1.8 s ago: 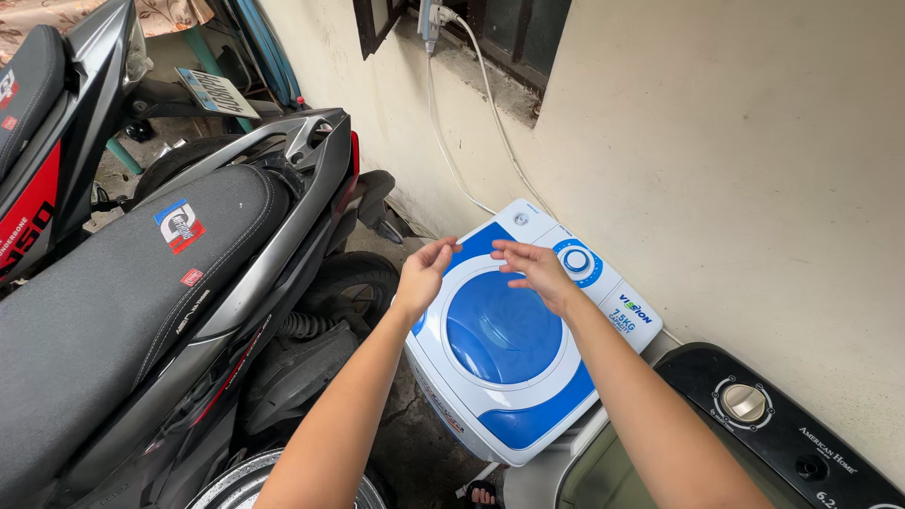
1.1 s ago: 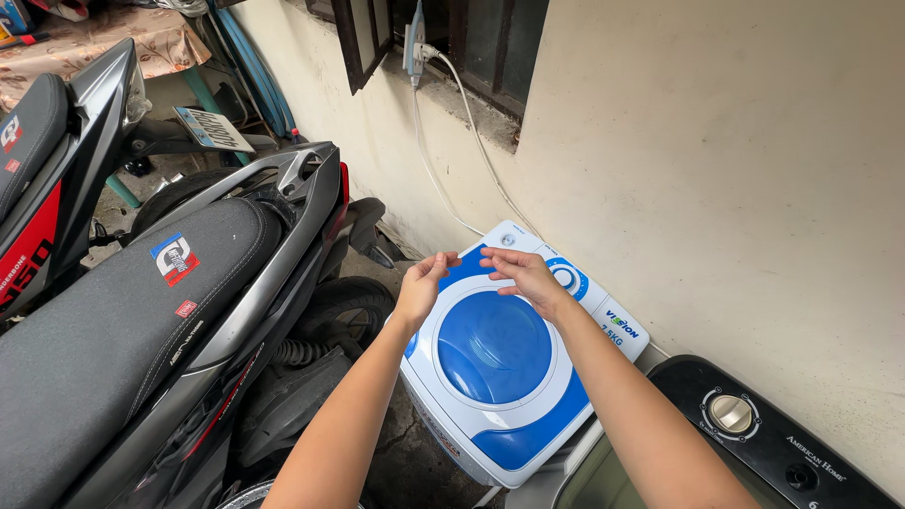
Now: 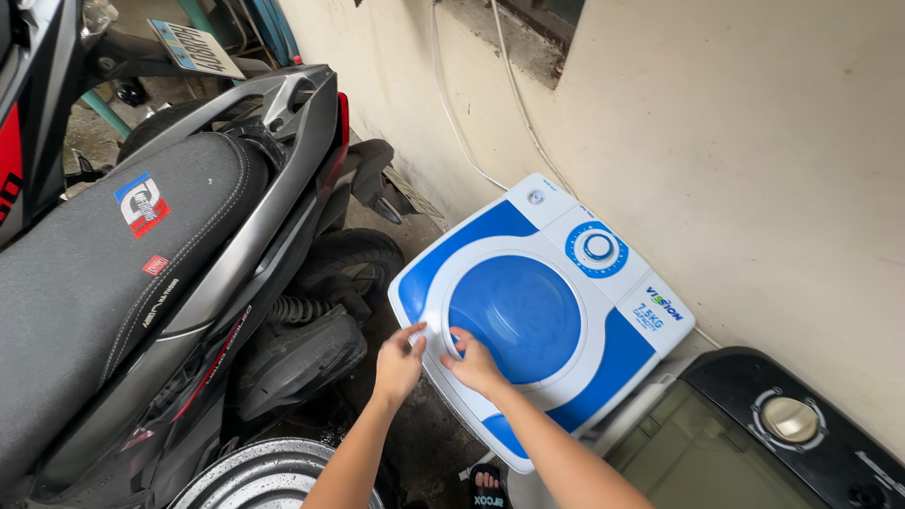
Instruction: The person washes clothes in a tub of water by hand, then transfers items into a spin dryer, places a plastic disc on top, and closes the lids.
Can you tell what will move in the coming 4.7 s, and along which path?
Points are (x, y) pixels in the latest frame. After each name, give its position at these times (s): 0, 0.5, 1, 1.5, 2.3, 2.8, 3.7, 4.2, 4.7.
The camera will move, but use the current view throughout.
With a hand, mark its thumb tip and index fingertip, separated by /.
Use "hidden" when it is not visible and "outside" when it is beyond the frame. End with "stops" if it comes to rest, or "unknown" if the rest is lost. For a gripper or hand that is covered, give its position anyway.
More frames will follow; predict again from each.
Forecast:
blue and white spin dryer lid: (513, 320) (578, 230) (650, 197) (644, 205) stops
white hinged inner lid with swirl holes: hidden (527, 318) (527, 318) (520, 316) (556, 285) (588, 256) hidden hidden hidden
round black bucket lid: (266, 481) (266, 481) (266, 481) (266, 481) (266, 481) (266, 481) (266, 481) outside outside
left hand: (423, 342)/(422, 329) (541, 208)/(535, 169) (563, 251)/(568, 233) (466, 369)/(474, 365) (528, 282)/(544, 269) (545, 303)/(554, 272) outside outside outside
right hand: (441, 358)/(453, 329) (558, 250)/(559, 189) (660, 140)/(678, 110) (502, 382)/(500, 374) (569, 313)/(583, 300) (620, 278)/(626, 267) (277, 450)/(260, 436) (323, 475)/(328, 424) (333, 457)/(349, 435)

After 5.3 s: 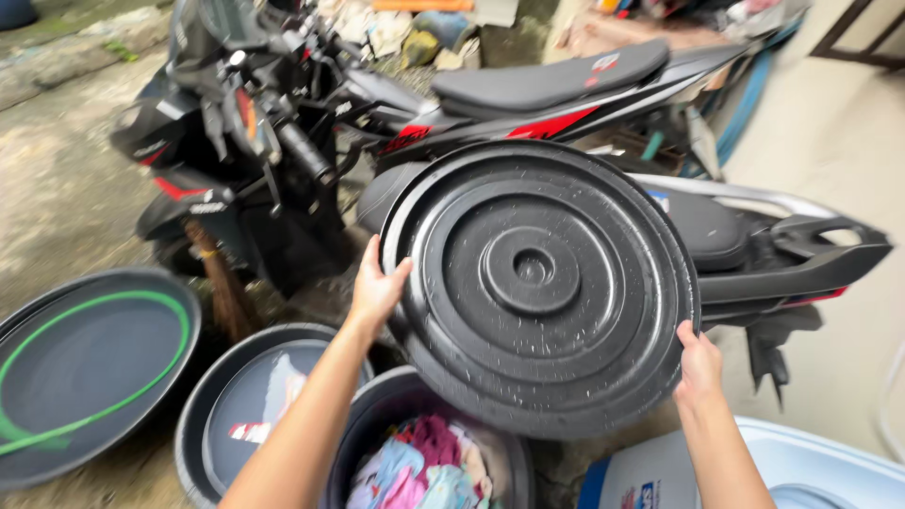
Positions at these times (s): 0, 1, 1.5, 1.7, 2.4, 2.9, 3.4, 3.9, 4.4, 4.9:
round black bucket lid: (533, 271) (599, 204) (581, 194) stops
left hand: (408, 261)/(377, 238) (571, 224)/(505, 207) (590, 281)/(534, 267) (704, 425)/(692, 379) outside outside outside outside outside outside
right hand: (686, 323)/(673, 318) (703, 252)/(705, 256) (766, 419)/(752, 407) outside outside outside outside outside outside outside

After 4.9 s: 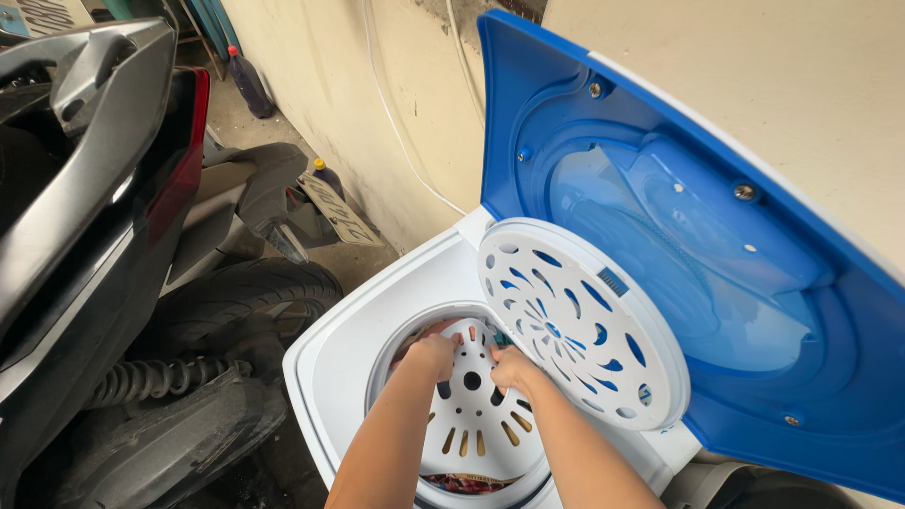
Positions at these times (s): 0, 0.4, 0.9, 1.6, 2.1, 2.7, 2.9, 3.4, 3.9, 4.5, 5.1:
white slotted plastic disc: (472, 380) (476, 392) (468, 390) (468, 383) (464, 399) (467, 381) (463, 376) (475, 392) outside outside outside
left hand: (431, 369)/(457, 334) (440, 387)/(464, 340) (435, 379)/(457, 339) (428, 382)/(449, 334) (431, 410)/(445, 343) (438, 387)/(461, 335) (438, 380)/(458, 342) (435, 395)/(455, 349) outside/(571, 442) outside outside
right hand: (506, 383)/(492, 349) (445, 433)/(443, 409) (449, 482)/(435, 397) (458, 455)/(434, 389) (474, 402)/(493, 367) (497, 380)/(488, 332) (497, 383)/(475, 347) (504, 404)/(496, 354) outside/(660, 469) outside outside

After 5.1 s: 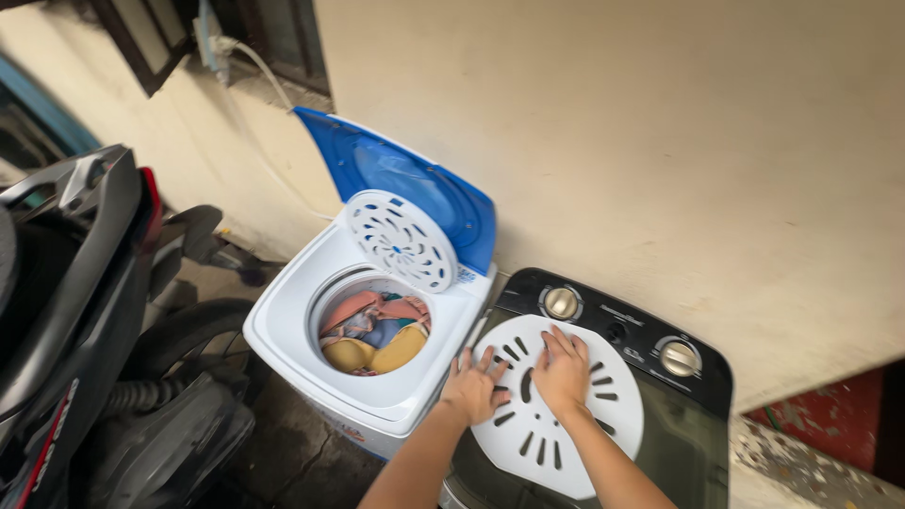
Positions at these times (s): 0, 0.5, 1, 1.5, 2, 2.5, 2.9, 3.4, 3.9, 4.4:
white slotted plastic disc: (552, 396) (514, 327) stops
bunch of pink and yellow bras: (376, 336) (376, 336) (389, 338) (382, 339) (360, 327) (131, 487) outside outside stops
left hand: (503, 396)/(501, 361) (347, 308)/(346, 306) (347, 348)/(342, 324) (350, 329)/(342, 303) (338, 304)/(304, 265) outside outside (172, 496)/(170, 477) (346, 325)/(337, 307) (366, 379)/(361, 367)
right hand: (544, 353)/(542, 336) (396, 307)/(394, 292) (377, 388)/(382, 350) (378, 345)/(376, 297) (333, 312)/(325, 299) outside/(3, 494) outside (201, 437)/(190, 427) (380, 308)/(382, 284) (407, 359)/(404, 359)

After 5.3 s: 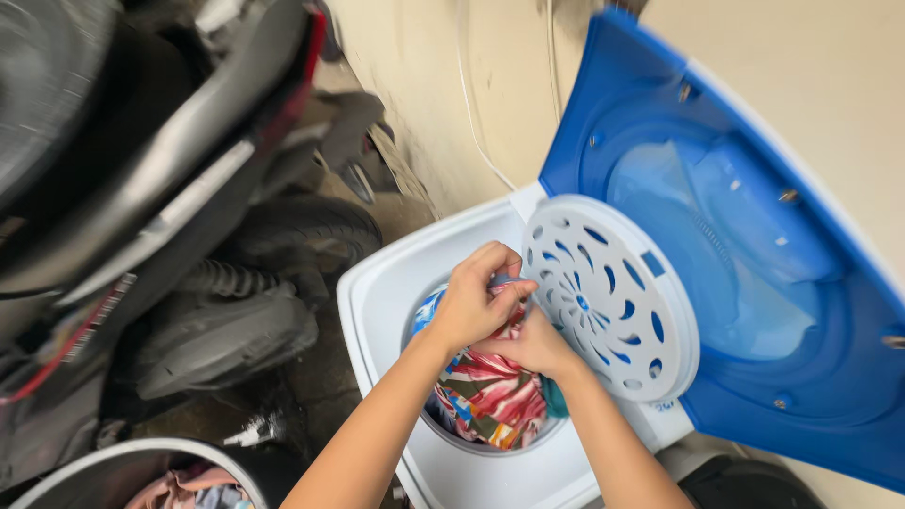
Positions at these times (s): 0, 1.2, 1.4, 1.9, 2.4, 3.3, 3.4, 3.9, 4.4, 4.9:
bundle of blue, teal and floral clothes: (484, 370) (190, 507) stops
bundle of pink and gray clothes: hidden (473, 380) (473, 380) (473, 380) (477, 365) (478, 374) (479, 372) (479, 385) (481, 434) hidden
white sheet with colorful print: hidden hidden hidden hidden hidden hidden hidden (484, 318) (453, 313) outside
left hand: (531, 286)/(509, 269) outside outside (418, 356)/(421, 328) (467, 344)/(461, 313) (459, 364)/(462, 320) (459, 379)/(461, 319) (464, 377)/(463, 353) (465, 409)/(487, 361) unknown
right hand: (478, 351)/(487, 297) outside/(179, 454) (195, 448)/(219, 413) (489, 328)/(508, 308) (494, 342)/(505, 306) (490, 385)/(491, 377) (499, 386)/(500, 371) (486, 382)/(465, 341) (511, 396)/(507, 345) unknown

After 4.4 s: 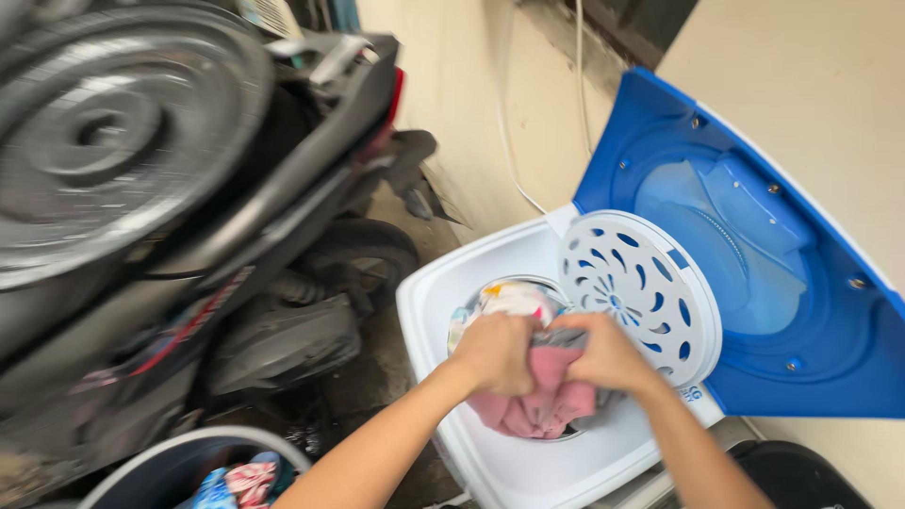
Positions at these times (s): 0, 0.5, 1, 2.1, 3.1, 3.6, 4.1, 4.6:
bundle of pink and gray clothes: (544, 382) hidden hidden outside outside stops
white sheet with colorful print: (506, 304) (446, 430) hidden (352, 456) (306, 485) outside outside outside
right hand: (557, 374)/(551, 334) outside/(16, 476) unknown

